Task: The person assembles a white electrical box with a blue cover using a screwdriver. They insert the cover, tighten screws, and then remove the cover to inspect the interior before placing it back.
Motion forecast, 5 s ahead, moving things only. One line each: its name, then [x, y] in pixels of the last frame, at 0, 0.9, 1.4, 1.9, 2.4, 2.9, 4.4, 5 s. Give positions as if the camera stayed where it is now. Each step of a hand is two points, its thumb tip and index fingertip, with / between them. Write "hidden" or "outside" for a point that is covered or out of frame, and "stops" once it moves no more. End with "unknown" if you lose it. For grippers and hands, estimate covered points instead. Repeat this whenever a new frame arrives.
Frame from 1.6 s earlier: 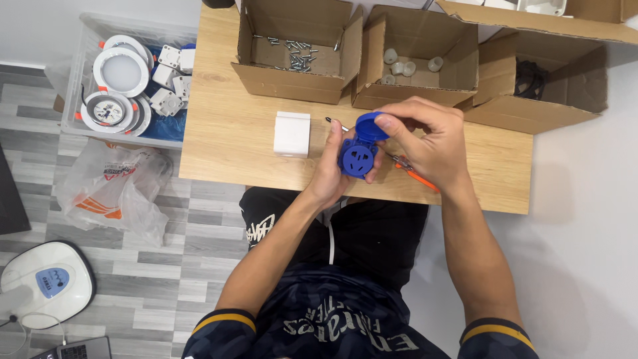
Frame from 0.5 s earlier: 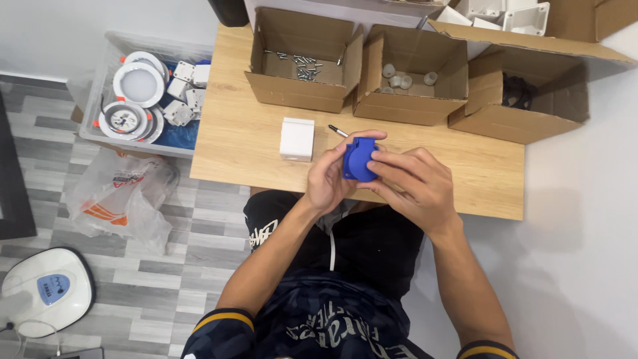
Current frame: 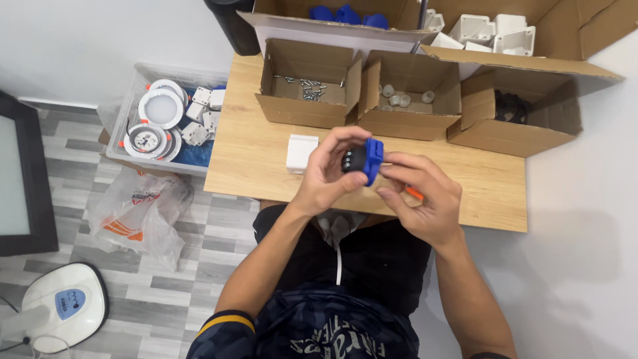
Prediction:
blue socket cover with flip lid: [366, 161] [392, 156] [383, 167] [342, 69] outside hidden hidden hidden
empty white electrical box: [301, 153] [301, 153] [301, 153] [301, 153] [301, 153] [301, 153] [364, 218] [372, 229]
left hand: [371, 180]/[368, 130] [383, 184]/[382, 132] [379, 199]/[386, 147] [340, 96]/[350, 35] outside [349, 3]/outside [352, 230]/[351, 180] [366, 264]/[362, 221]
right hand: [376, 184]/[381, 171] [409, 175]/[424, 151] [389, 164]/[395, 180] [344, 194]/[346, 190] [338, 193]/[340, 194] [341, 189]/[343, 192] [363, 239]/[372, 211] [371, 242]/[392, 189]

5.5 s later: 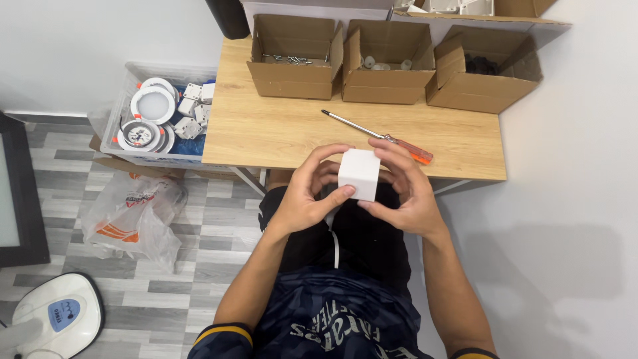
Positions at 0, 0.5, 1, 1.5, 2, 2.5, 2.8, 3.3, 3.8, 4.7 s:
empty white electrical box: [359, 175] [366, 160] [361, 156] [356, 149] [351, 145] [349, 131] [348, 134] [353, 144] stops
left hand: [355, 189]/[349, 145] [365, 187]/[354, 141] [352, 164]/[349, 127] [350, 169]/[339, 121] [349, 155]/[341, 108] [352, 140]/[346, 107] [352, 144]/[342, 115] [348, 147]/[340, 110] [353, 150]/[346, 102] [349, 152]/[361, 129]
right hand: [359, 205]/[376, 150] [369, 178]/[385, 127] [364, 176]/[372, 144] [359, 172]/[374, 116] [350, 161]/[366, 113] [349, 147]/[362, 113] [345, 152]/[369, 106] [348, 141]/[370, 114] [356, 132]/[364, 120] [347, 160]/[354, 110]

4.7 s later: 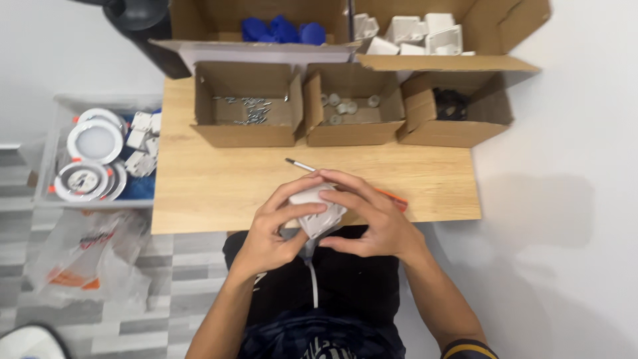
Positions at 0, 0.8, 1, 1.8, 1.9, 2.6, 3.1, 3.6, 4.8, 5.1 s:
empty white electrical box: [318, 208] [444, 7] outside hidden hidden hidden [457, 12] stops
white electrical box with blue cover: hidden hidden hidden hidden hidden hidden hidden [97, 182] [308, 203] [305, 200]
left hand: [316, 224]/[327, 206] [305, 236]/[308, 232] [337, 271]/[342, 270] [280, 297]/[288, 285] [251, 287]/[259, 278] [161, 171]/[148, 146] [146, 178]/[136, 162] [113, 201]/[76, 173] [319, 219]/[310, 177] [317, 221]/[309, 180]
right hand: [314, 240]/[316, 189] [431, 42]/outside outside [325, 212]/[328, 201] [303, 229]/[302, 215] [299, 215]/[299, 210] [290, 210]/[290, 207] [294, 216]/[297, 213] [323, 203]/[297, 198] [320, 193]/[316, 185]

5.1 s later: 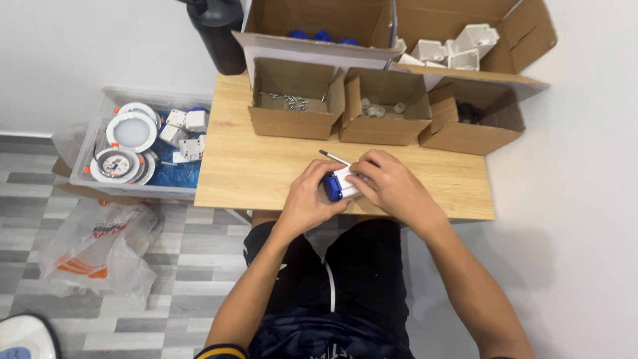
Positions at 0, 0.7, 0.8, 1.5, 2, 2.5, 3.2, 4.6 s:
small translucent white plug: hidden [359, 174] [359, 174] [358, 173] hidden hidden [370, 166] [397, 106]
right hand: [354, 179]/[351, 171] [358, 182]/[353, 169] [358, 181]/[347, 177] [354, 181]/[345, 168] [357, 178]/[350, 175] [360, 178]/[355, 176] [365, 168]/[365, 161] [392, 113]/[392, 110]

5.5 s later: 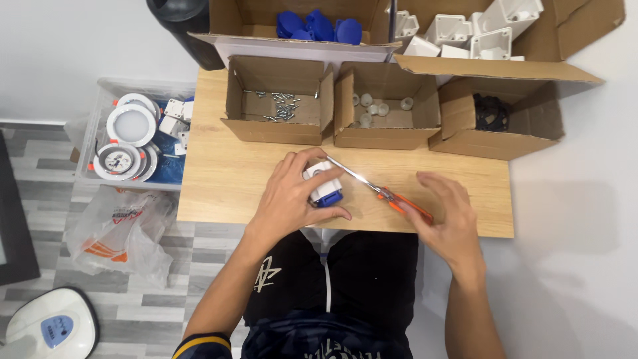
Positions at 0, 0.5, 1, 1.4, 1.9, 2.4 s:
orange-handled screwdriver: [380, 190] [415, 195] [411, 220] [406, 222] [404, 222] [401, 221]
left hand: [348, 214]/[344, 169] [339, 200]/[326, 162] stops
right hand: [400, 205]/[420, 179] [448, 216]/[456, 207] [453, 237]/[456, 228] [448, 236]/[447, 228] [442, 237]/[438, 226] [431, 252]/[440, 224]

